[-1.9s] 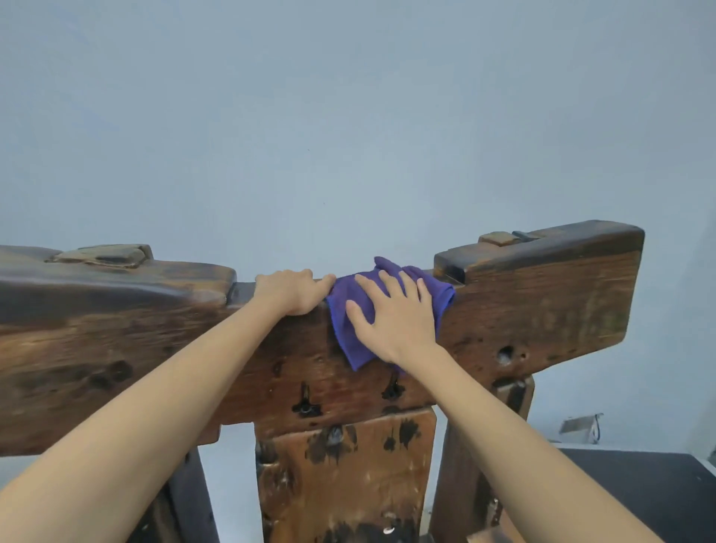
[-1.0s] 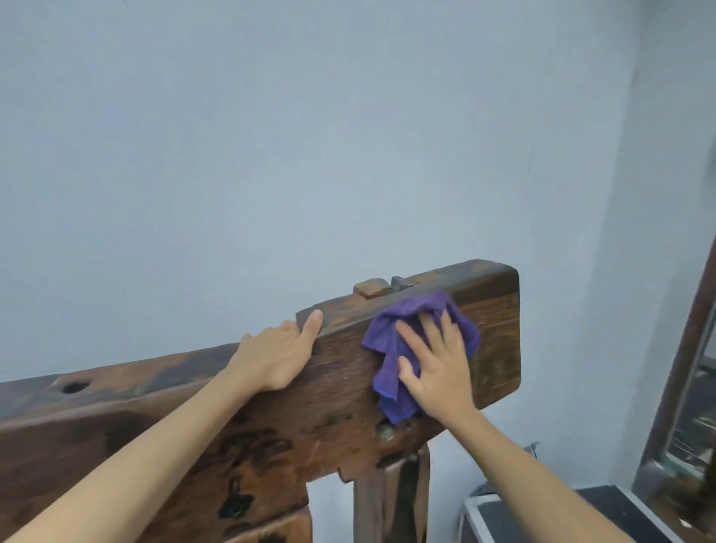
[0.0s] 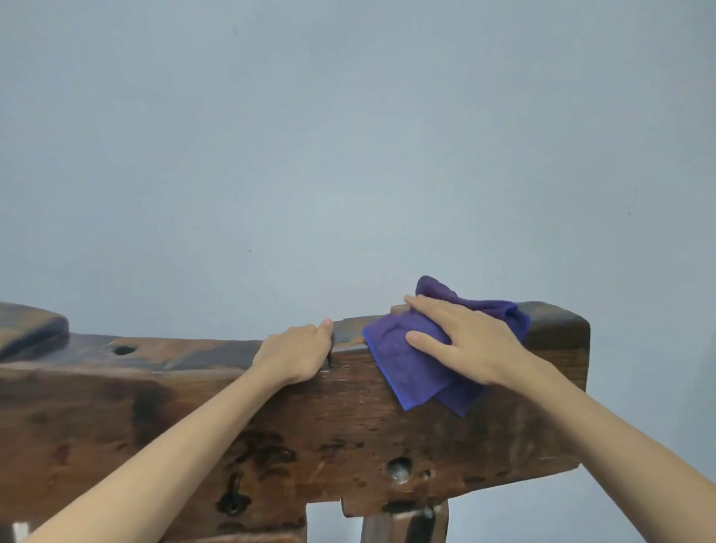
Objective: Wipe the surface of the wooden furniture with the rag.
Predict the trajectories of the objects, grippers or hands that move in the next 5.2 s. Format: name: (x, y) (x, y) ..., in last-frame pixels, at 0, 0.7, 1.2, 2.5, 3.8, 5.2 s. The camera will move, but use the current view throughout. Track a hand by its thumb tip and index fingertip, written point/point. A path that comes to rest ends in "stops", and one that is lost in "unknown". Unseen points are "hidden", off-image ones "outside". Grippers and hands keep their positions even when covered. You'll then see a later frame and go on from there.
purple cleaning rag: (436, 345) (390, 344) (388, 328) (536, 330) (449, 355) (559, 400)
left hand: (318, 324)/(317, 339) (313, 291)/(312, 314) (297, 295)/(296, 303) (321, 330)/(325, 321) (315, 338)/(329, 328) (321, 325)/(327, 322)
right hand: (414, 326)/(408, 298) (328, 331)/(326, 318) (327, 310)/(345, 319) (466, 317)/(454, 315) (454, 289)/(470, 300) (555, 369)/(583, 347)

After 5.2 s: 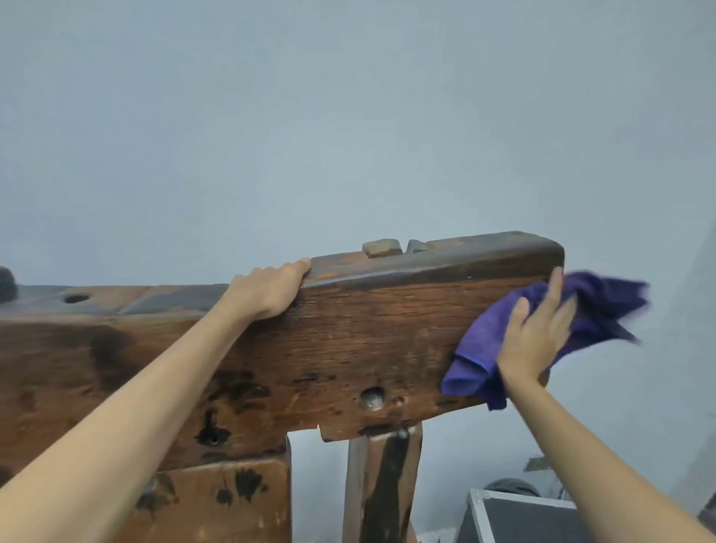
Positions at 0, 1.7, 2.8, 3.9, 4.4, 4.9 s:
purple cleaning rag: (531, 327) outside outside outside outside outside
left hand: (289, 266)/(297, 263) outside outside outside outside outside
right hand: (530, 298)/(559, 274) outside outside outside outside outside

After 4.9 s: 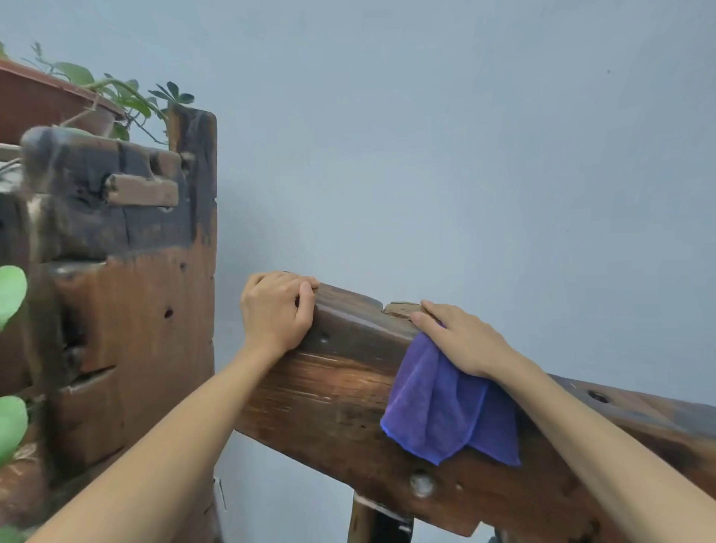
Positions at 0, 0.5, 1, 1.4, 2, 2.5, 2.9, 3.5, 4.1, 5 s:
purple cleaning rag: (450, 397) (429, 402) (331, 346) (366, 389) (504, 449) outside outside outside outside outside
left hand: (300, 280)/(311, 290) (299, 279)/(309, 289) (276, 277)/(288, 284) (282, 282)/(288, 287) (512, 379)/(487, 362) (690, 432)/(632, 425) outside outside outside outside
right hand: (416, 309)/(420, 321) (424, 340)/(420, 312) (293, 273)/(290, 290) (351, 327)/(363, 310) (511, 387)/(519, 353) outside outside outside outside outside

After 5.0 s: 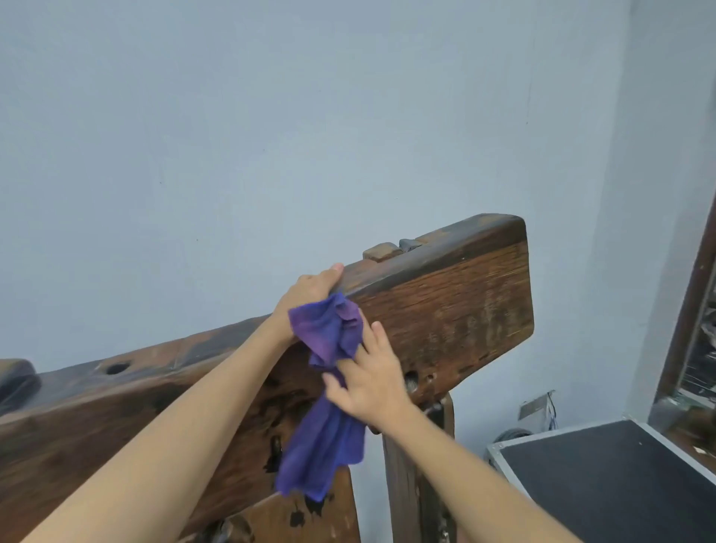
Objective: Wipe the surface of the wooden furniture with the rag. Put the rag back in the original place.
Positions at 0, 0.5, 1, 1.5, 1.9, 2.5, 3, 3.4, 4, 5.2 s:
purple cleaning rag: (328, 392) (502, 322) (411, 400) (371, 509) outside outside outside hidden hidden hidden
left hand: (341, 268)/(340, 293) (374, 291)/(351, 263) (379, 292)/(352, 266) (356, 432)/(338, 378) outside outside outside outside outside unknown
right hand: (331, 369)/(334, 345) (513, 299)/(534, 289) (425, 371)/(459, 362) (367, 445)/(362, 388) outside/(314, 494) outside outside outside unknown

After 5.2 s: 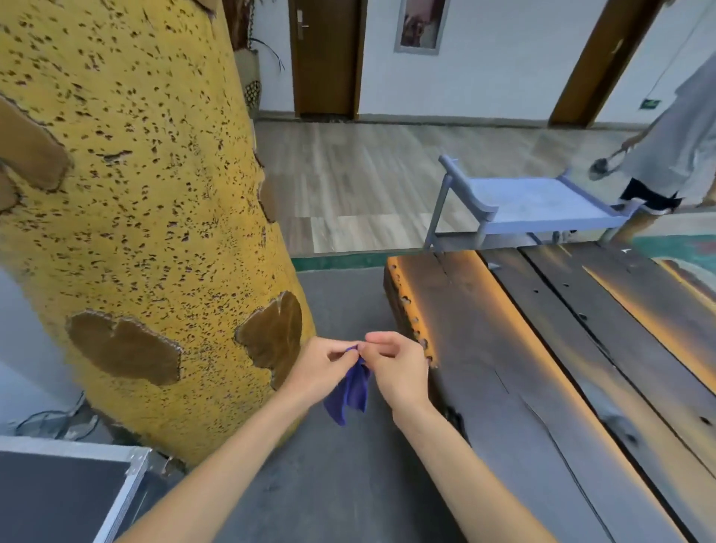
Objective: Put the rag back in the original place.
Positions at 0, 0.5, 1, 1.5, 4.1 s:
purple cleaning rag: (351, 386) (405, 265) (422, 181) (438, 127) (451, 166)
left hand: (357, 354)/(373, 346) (406, 240)/(417, 230) (430, 154)/(433, 149) (434, 103)/(436, 99) (449, 160)/(445, 171)
right hand: (362, 346)/(365, 336) (419, 261)/(416, 248) (433, 202)/(428, 201) (466, 121)/(461, 128) (399, 191)/(410, 200)

